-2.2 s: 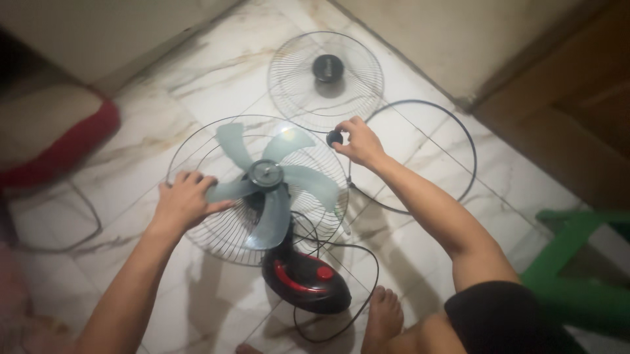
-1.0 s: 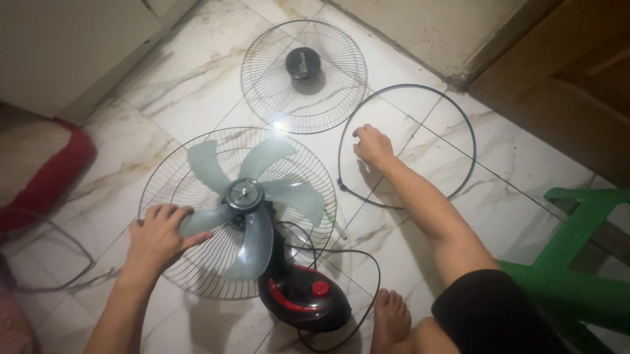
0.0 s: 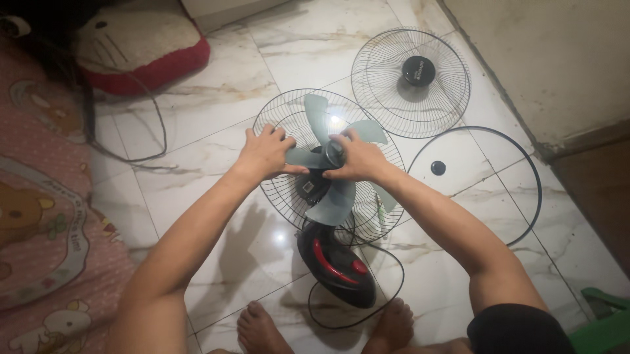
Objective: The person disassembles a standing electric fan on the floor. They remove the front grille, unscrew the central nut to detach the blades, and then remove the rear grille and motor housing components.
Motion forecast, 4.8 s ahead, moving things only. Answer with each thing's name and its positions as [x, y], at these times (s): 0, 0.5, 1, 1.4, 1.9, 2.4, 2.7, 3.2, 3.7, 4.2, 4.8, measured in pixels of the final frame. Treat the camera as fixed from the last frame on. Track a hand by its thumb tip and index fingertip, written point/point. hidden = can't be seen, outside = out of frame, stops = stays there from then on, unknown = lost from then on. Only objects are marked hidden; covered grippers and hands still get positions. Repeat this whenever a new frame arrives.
pale blue fan blades: [336, 154] [336, 154] [336, 152] [334, 151] [335, 150] [336, 151] [336, 150] [338, 150] [339, 148] [355, 134] [378, 124]
black and red fan body: [327, 255] [326, 256] [325, 254] [302, 251] stops
left hand: [305, 175]/[289, 145] [252, 123]/[248, 110] [273, 154]/[270, 134] [274, 131]/[268, 122] [264, 119]/[272, 119] [299, 188]/[287, 149] [313, 189]/[319, 165] [313, 191]/[319, 154] [314, 190]/[320, 151] [314, 189]/[320, 155] [311, 187]/[315, 161]
right hand: [328, 178]/[333, 137] [327, 175]/[331, 141] [328, 171]/[334, 140] [324, 167]/[332, 145] [324, 165]/[332, 145] [326, 165]/[332, 144] [325, 165]/[332, 141] [328, 165]/[334, 138] [331, 164]/[333, 137] [349, 149]/[353, 122] [365, 142]/[376, 106]

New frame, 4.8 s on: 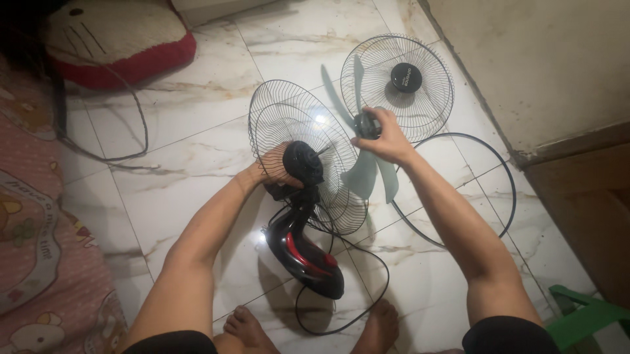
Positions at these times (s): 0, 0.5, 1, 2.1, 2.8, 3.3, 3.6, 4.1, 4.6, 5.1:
pale blue fan blades: [367, 125] [376, 107] [348, 68] [299, 78] [304, 90] [303, 91] [298, 100] stops
wire grille with open hub: [307, 159] [288, 167] [264, 181] [260, 190] [260, 189] [259, 189] [260, 187] [288, 174] [293, 180] [291, 180]
black and red fan body: [292, 250] [291, 255] [291, 261] [279, 250] [279, 249] [278, 252] [282, 255] [294, 257] [293, 269] [291, 271]
black ring lock nut: [308, 162] [291, 166] [268, 176] [261, 187] [263, 187] [261, 187] [264, 183] [293, 172] [297, 177] [296, 177]
left hand: [299, 187]/[303, 160] [286, 195]/[280, 147] [266, 207]/[256, 163] [261, 218]/[249, 173] [262, 219]/[251, 173] [262, 219]/[250, 173] [262, 212]/[254, 169] [284, 203]/[280, 153] [291, 210]/[288, 160] [286, 209]/[287, 163]
right hand: [354, 142]/[366, 107] [367, 122]/[382, 92] [337, 77]/[357, 48] [297, 86]/[296, 61] [304, 99]/[301, 74] [305, 96]/[309, 72] [322, 98]/[323, 107] [360, 147]/[348, 156] [367, 190]/[368, 176] [354, 184]/[365, 172]

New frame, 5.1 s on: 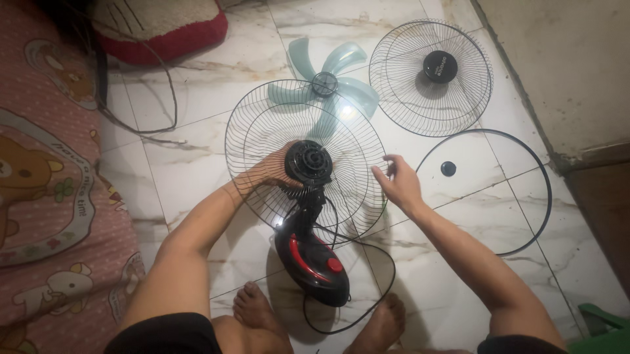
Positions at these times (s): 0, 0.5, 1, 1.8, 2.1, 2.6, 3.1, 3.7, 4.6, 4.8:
black ring lock nut: [313, 159] [320, 159] [322, 159] stops
left hand: [301, 191]/[305, 145] [308, 188]/[311, 145] [308, 191]/[311, 144] [309, 191]/[314, 147] [309, 192]/[318, 150] [311, 191]/[320, 146] [309, 193]/[316, 144] stops
right hand: [372, 172]/[385, 160] [315, 168]/[330, 155] [313, 166]/[325, 153] [319, 173]/[320, 150] [323, 174]/[322, 148] [320, 169]/[330, 155] [326, 171]/[333, 145] [326, 177]/[323, 143] [316, 163]/[331, 151] [314, 166]/[330, 154]

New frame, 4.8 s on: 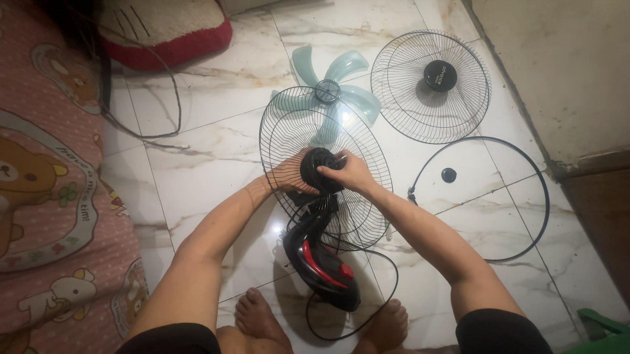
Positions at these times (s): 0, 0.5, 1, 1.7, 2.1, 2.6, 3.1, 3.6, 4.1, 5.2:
right hand: [321, 171]/[336, 160] [324, 168]/[340, 155] [323, 177]/[330, 154] [325, 176]/[334, 155] [321, 169]/[338, 159] [326, 176]/[329, 147] [321, 170]/[333, 157] [320, 168]/[336, 150] [326, 174]/[329, 154] [326, 174]/[326, 148]

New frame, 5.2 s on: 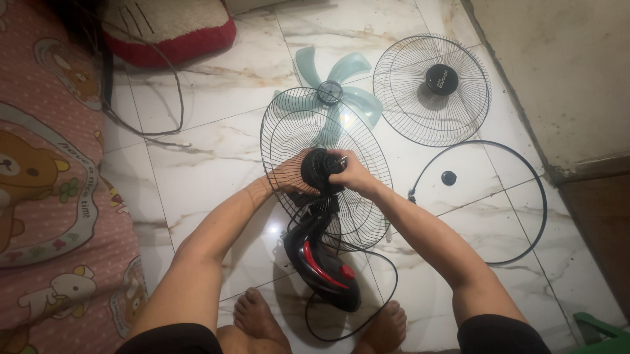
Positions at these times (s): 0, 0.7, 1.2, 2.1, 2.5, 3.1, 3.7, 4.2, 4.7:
black ring lock nut: [335, 165] [334, 166] [334, 166] [334, 166] [335, 166] [336, 165] [337, 163] [343, 160] [356, 149]
right hand: [329, 178]/[329, 152] [329, 181]/[332, 149] [323, 172]/[335, 159] [326, 172]/[335, 159] [326, 177]/[333, 148] [331, 180]/[332, 147] [329, 175]/[335, 156] [340, 175]/[335, 148] [352, 168]/[350, 141]

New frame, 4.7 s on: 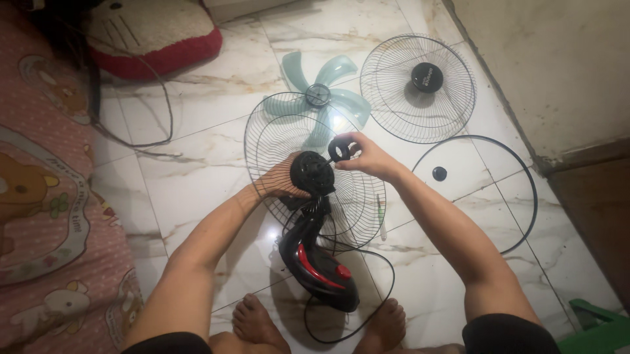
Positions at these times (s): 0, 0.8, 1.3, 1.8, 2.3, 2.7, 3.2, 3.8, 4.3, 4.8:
wire grille with open hub: [314, 172] [303, 171] [293, 170] [298, 171] [308, 173] [304, 173] [303, 174] [316, 160] [275, 86] [248, 95]
black and red fan body: [306, 257] [307, 259] [302, 259] [305, 262] [307, 263] [302, 263] [304, 265] [305, 263] [300, 270] [302, 263]
black ring lock nut: [342, 148] [431, 179] [430, 191] [433, 192] [444, 190] stops
left hand: [308, 200]/[314, 158] [302, 198]/[298, 148] [294, 203]/[292, 156] [298, 200]/[293, 150] [304, 199]/[301, 151] [298, 202]/[300, 153] [296, 205]/[297, 156] [299, 203]/[303, 163] [297, 209]/[302, 165] [301, 205]/[308, 162]
right hand: [339, 168]/[336, 141] [436, 192]/[448, 171] [437, 201]/[450, 181] [437, 196]/[456, 180] [410, 165]/[400, 171] [376, 180]/[367, 182] [369, 191]/[361, 186] [386, 176]/[378, 169] [359, 114]/[346, 106] [312, 112]/[308, 105]

